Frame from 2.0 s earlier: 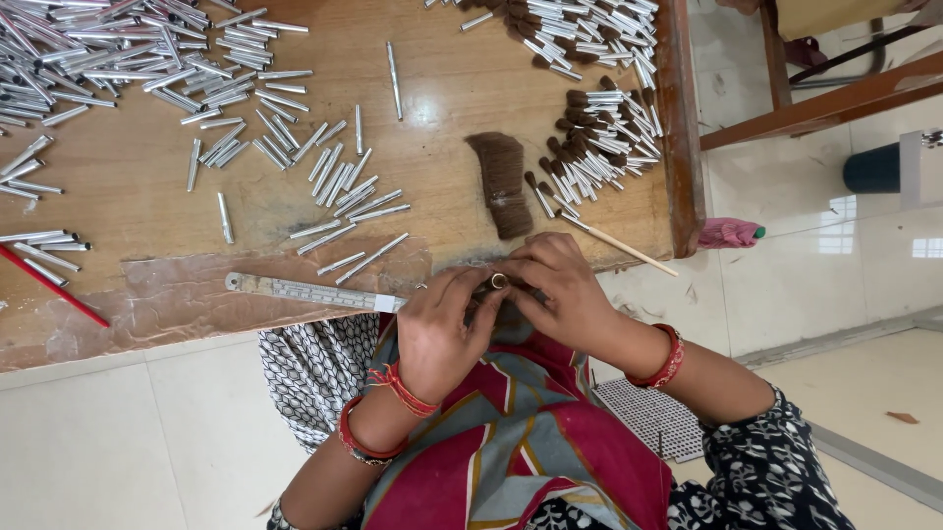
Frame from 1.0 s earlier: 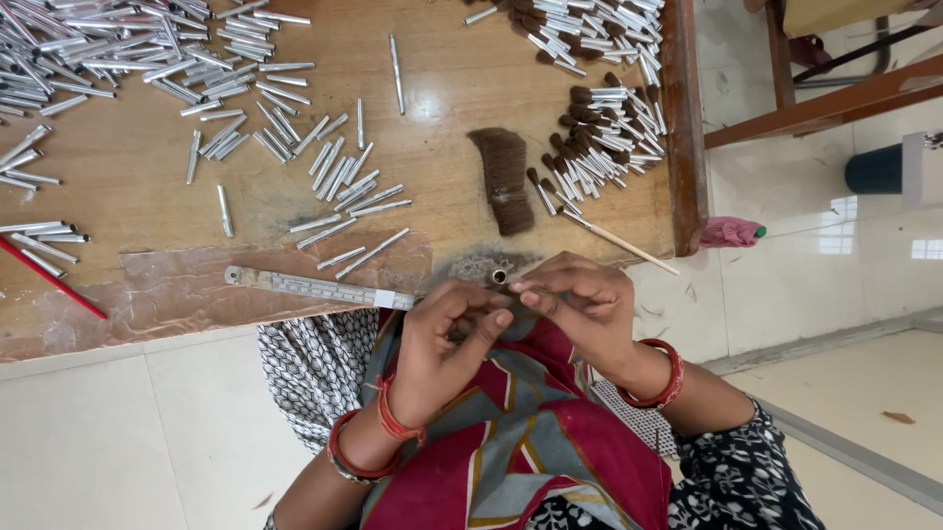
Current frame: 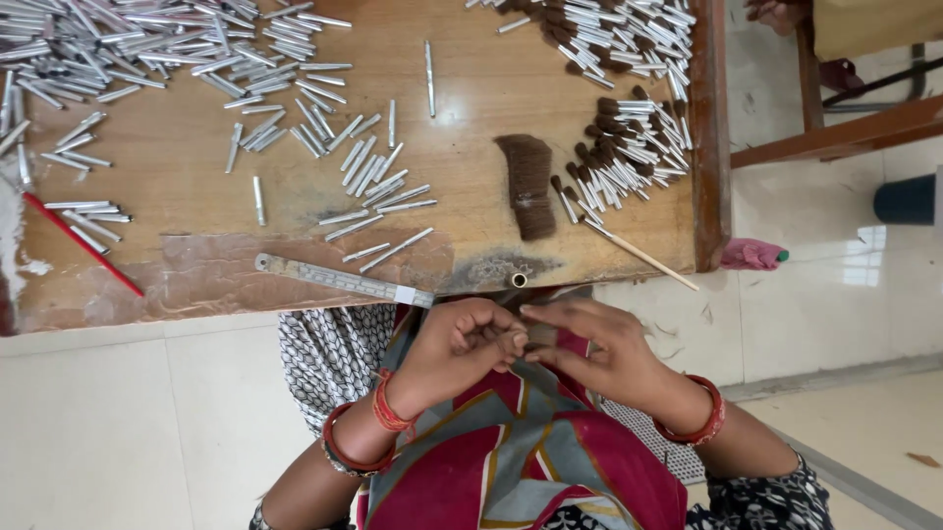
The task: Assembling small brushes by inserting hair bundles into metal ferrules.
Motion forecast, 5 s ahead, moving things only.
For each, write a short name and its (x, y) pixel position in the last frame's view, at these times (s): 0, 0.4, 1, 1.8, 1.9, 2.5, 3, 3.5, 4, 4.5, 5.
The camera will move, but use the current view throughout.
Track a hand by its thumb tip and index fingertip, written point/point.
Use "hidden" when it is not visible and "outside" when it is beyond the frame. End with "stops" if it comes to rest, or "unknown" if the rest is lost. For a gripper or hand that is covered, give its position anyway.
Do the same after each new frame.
left hand: (515, 336)/(518, 331) (519, 343)/(525, 344) (361, 186)/(356, 184) (494, 323)/(504, 319) (496, 325)/(501, 318) (501, 327)/(500, 326) (497, 319)/(495, 313) (496, 322)/(491, 312) (501, 324)/(499, 316) (499, 325)/(494, 314) (514, 328)/(515, 311)
right hand: (542, 356)/(531, 309) (537, 356)/(527, 336) (561, 333)/(551, 319) (546, 335)/(540, 324) (547, 339)/(544, 328) (531, 346)/(535, 331) (536, 335)/(525, 310) (526, 361)/(535, 290) (544, 347)/(539, 320) (520, 355)/(526, 313) (539, 329)/(543, 308)

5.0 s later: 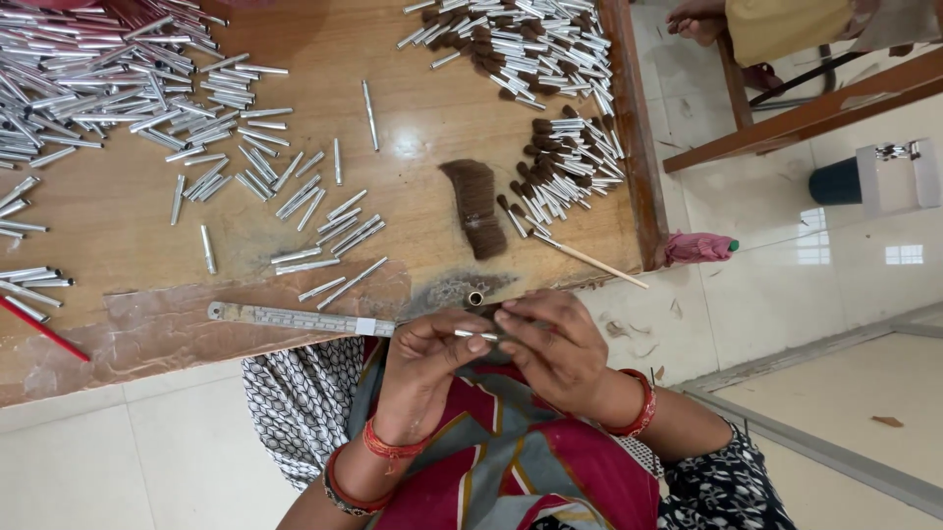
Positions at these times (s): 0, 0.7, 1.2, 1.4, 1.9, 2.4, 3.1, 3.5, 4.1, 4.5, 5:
thin wooden stick: (589, 259) (540, 320) (536, 332) (560, 292) (586, 257) stops
small tuft of brown hair: hidden hidden hidden (440, 282) (480, 320) (484, 325) (428, 356) (381, 344) (398, 353) (449, 291) (514, 214)
silver metal ferrule: (476, 334) (447, 302) (466, 310) (442, 298) (486, 321) (490, 326) (445, 353) (399, 345) (415, 353) (468, 296) (535, 225)
left hand: (476, 345)/(475, 328) (445, 304)/(445, 291) (462, 315)/(455, 304) (449, 309)/(443, 293) (485, 337)/(483, 321) (492, 344)/(488, 332) (412, 365)/(409, 363) (353, 352)/(345, 330) (374, 355)/(350, 332) (472, 251)/(463, 196) (484, 265)/(491, 210)
right hand: (500, 344)/(500, 323) (529, 333)/(514, 315) (524, 334)/(510, 318) (553, 296)/(539, 282) (498, 328)/(497, 308) (498, 324)/(500, 320) (466, 360)/(459, 344) (430, 353)/(410, 339) (450, 356)/(431, 340) (581, 221)/(582, 197) (539, 294)/(508, 275)

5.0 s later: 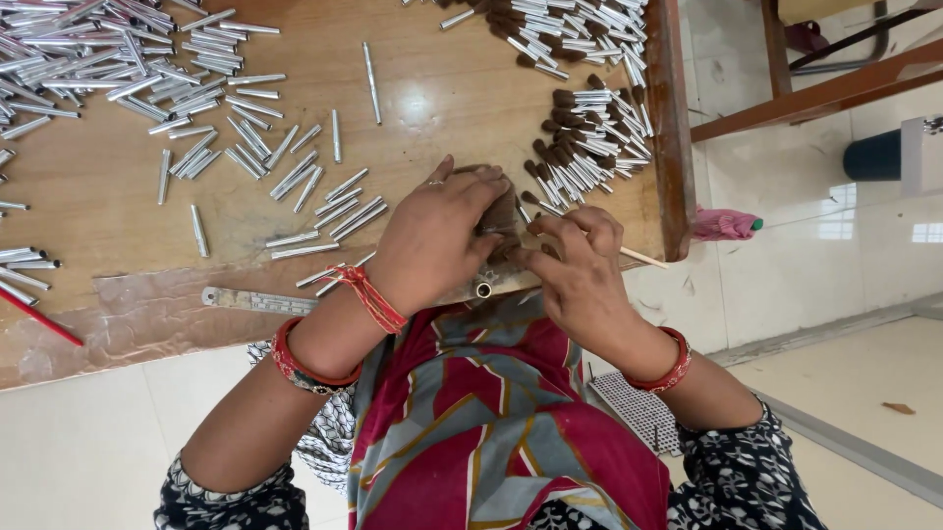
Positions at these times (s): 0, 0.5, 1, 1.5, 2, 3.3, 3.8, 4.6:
small tuft of brown hair: hidden (511, 260) (510, 275) (500, 273) (495, 314) (502, 279) (495, 287) (489, 274)
left hand: (492, 243)/(502, 184) (503, 252)/(503, 148) (501, 244)/(498, 147) (437, 262)/(405, 199) (486, 332)/(484, 300) (485, 294)/(490, 268) (480, 302)/(480, 256) (468, 303)/(454, 247)
right hand: (550, 275)/(518, 254) (527, 276)/(518, 263) (532, 285)/(519, 277) (530, 290)/(507, 268) (528, 326)/(511, 303) (517, 287)/(511, 273) (512, 310)/(505, 268) (496, 290)/(489, 267)

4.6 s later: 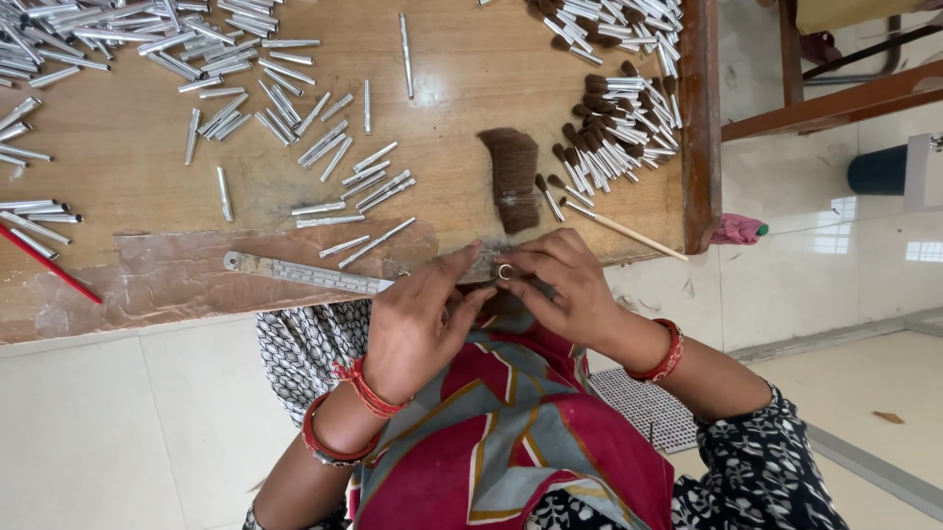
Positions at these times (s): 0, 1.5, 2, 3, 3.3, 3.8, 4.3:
small tuft of brown hair: (504, 271) (530, 273) (505, 269) (512, 311) (520, 328) (514, 329) (535, 318)
left hand: (482, 299)/(473, 242) (495, 289)/(490, 267) (501, 295)/(483, 267) (490, 318)/(495, 315) (505, 330)/(504, 328) (503, 332)/(508, 334) (342, 114)/(339, 110)
right hand: (510, 287)/(504, 264) (509, 290)/(499, 253) (523, 275)/(516, 263) (546, 307)/(540, 296) (524, 344)/(514, 313) (531, 336)/(521, 323) (553, 320)/(543, 309)

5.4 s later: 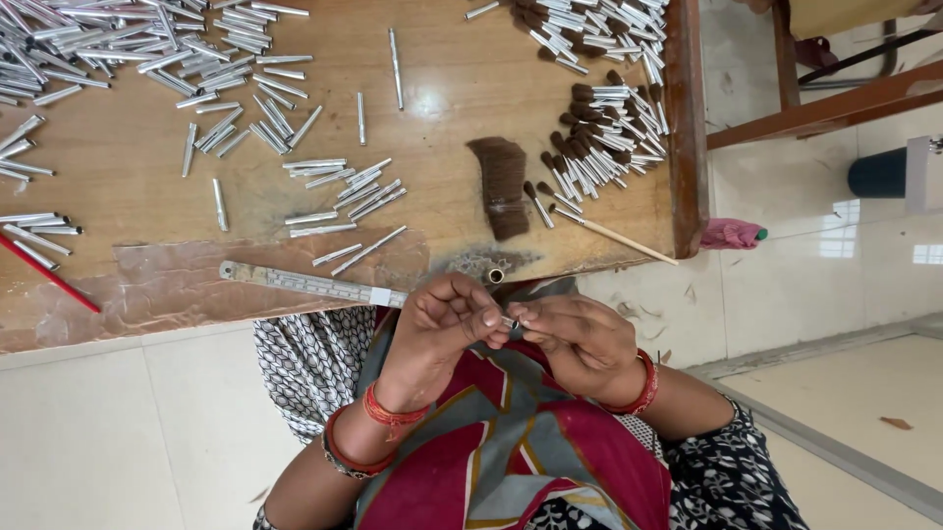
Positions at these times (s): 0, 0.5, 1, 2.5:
right hand: (530, 328)/(531, 317) (525, 325)/(521, 314) (519, 330)/(509, 304) (513, 345)/(519, 305)

